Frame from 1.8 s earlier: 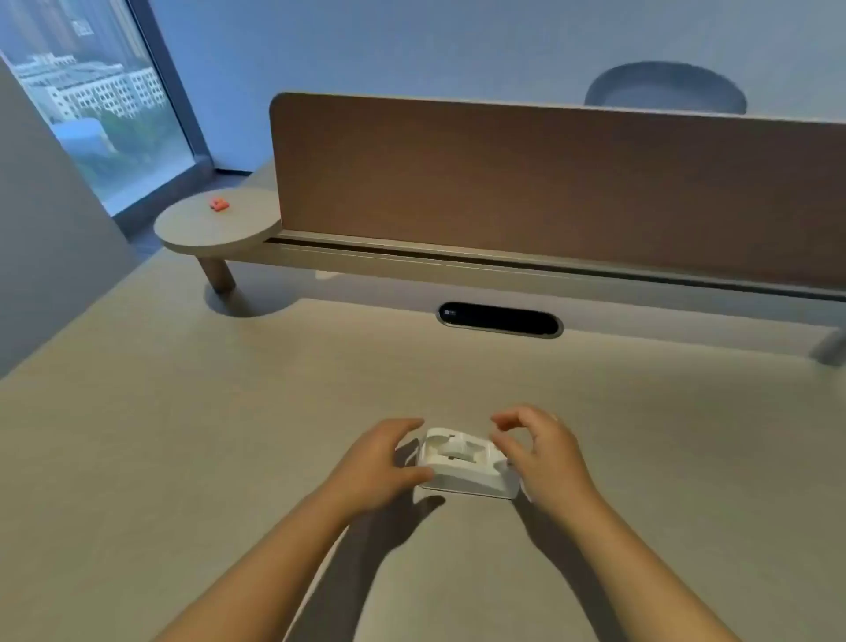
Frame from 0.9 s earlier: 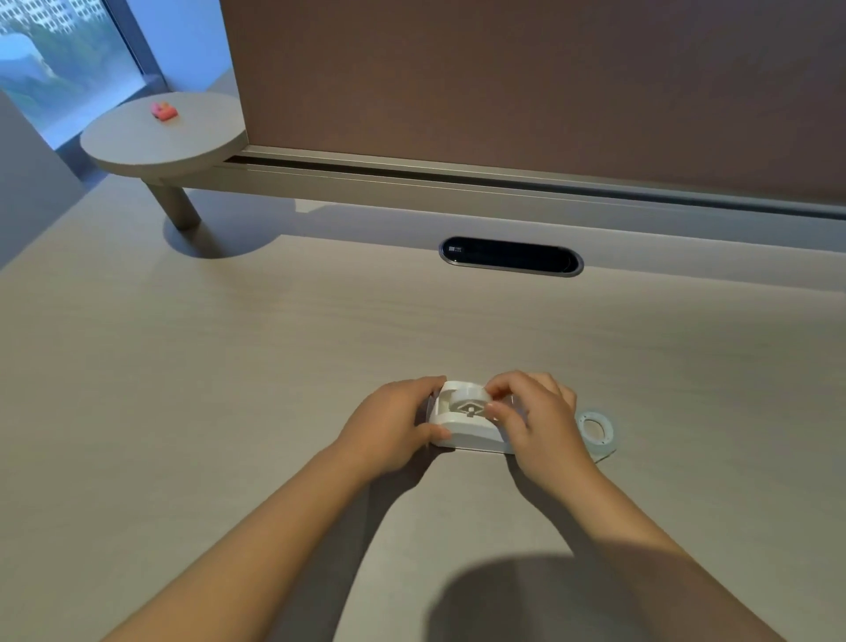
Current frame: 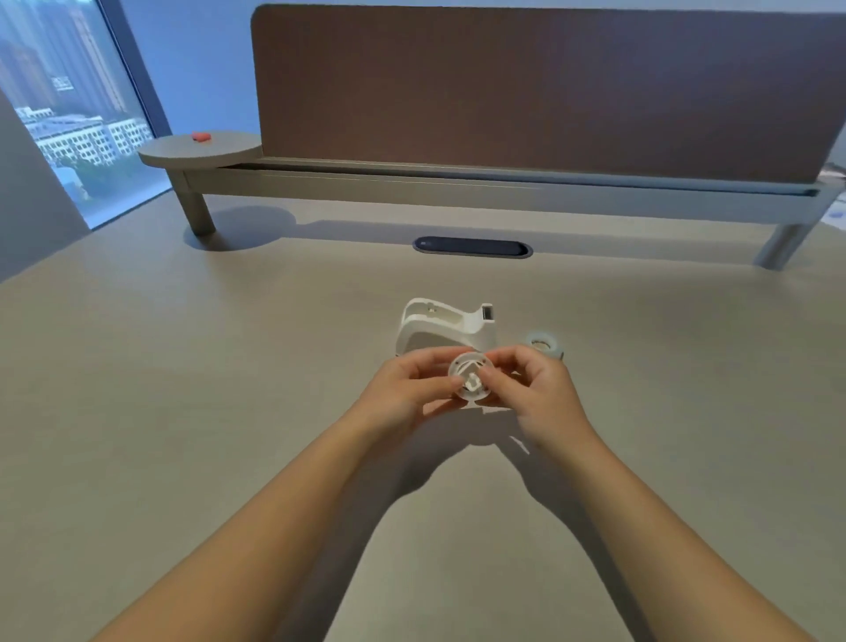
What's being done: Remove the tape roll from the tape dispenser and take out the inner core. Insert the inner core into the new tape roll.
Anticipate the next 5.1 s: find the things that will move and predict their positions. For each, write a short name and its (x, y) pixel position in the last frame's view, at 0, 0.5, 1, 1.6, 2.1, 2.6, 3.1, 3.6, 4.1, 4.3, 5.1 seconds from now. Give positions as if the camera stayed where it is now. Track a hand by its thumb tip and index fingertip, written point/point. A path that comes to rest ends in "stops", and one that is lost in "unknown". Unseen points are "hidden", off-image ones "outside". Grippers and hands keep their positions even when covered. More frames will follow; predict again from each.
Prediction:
white ring-shaped empty tape roll: (471, 376) (515, 401) (512, 408) stops
small white plastic inner core: (471, 379) (441, 379) (474, 382) (596, 373) (630, 375) (526, 353) (483, 362) (483, 363) (486, 372) (489, 373) (487, 379)
full roll of clear tape: (543, 344) (543, 344) (543, 344) (543, 344) (553, 349) (500, 372) (471, 371) (474, 372) (483, 370) stops
left hand: (469, 381)/(484, 354) (448, 379)/(450, 375) (475, 376)/(483, 368) (532, 354)/(534, 331) (551, 344)/(539, 343) (491, 353)/(508, 365) (467, 359)/(488, 363) (473, 371)/(485, 350) (454, 344)/(493, 352) (482, 366)/(491, 364) (482, 373)/(495, 361)
right hand: (473, 362)/(472, 363) (516, 382)/(510, 373) (508, 372)/(506, 354) (602, 376)/(585, 346) (613, 370)/(619, 360) (516, 351)/(530, 339) (481, 356)/(480, 336) (478, 355)/(477, 332) (493, 358)/(489, 358) (491, 365)/(485, 351) (485, 364)/(487, 366)

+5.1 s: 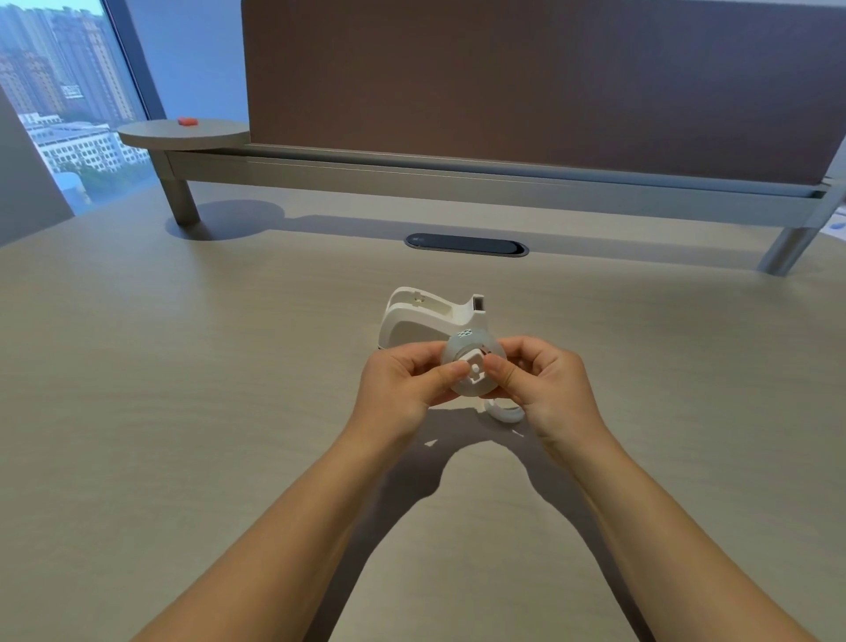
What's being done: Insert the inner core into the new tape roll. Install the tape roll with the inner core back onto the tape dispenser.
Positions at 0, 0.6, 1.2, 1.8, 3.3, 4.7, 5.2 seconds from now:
small white plastic inner core: (475, 367) (457, 357) (464, 375) (440, 360) (419, 308) stops
full roll of clear tape: (473, 363) (466, 365) (461, 368) (440, 354) (423, 302) stops
left hand: (470, 361)/(484, 346) (455, 347)/(464, 354) (464, 359)/(474, 356) (442, 347)/(448, 336) (409, 284)/(418, 285) (420, 301)/(412, 278) (428, 318)/(411, 279)
right hand: (473, 352)/(475, 352) (488, 349)/(476, 305) (468, 362)/(461, 353) (439, 345)/(440, 324) (423, 316)/(435, 291) (424, 284)/(444, 296) (486, 275)/(483, 252)

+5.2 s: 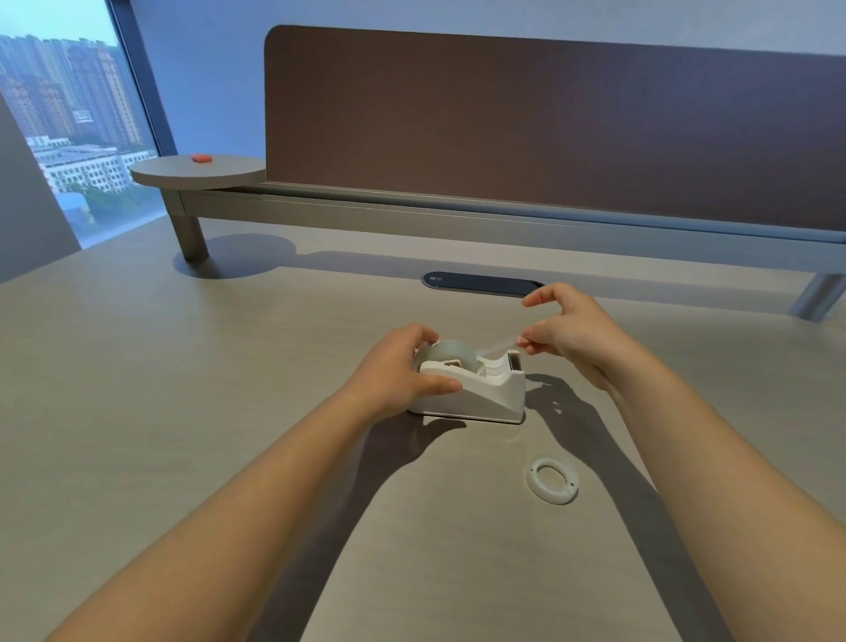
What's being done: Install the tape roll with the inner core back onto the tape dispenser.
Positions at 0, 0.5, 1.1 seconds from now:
right hand: (521, 330)/(518, 304) (513, 358)/(525, 352) (512, 369)/(516, 376)

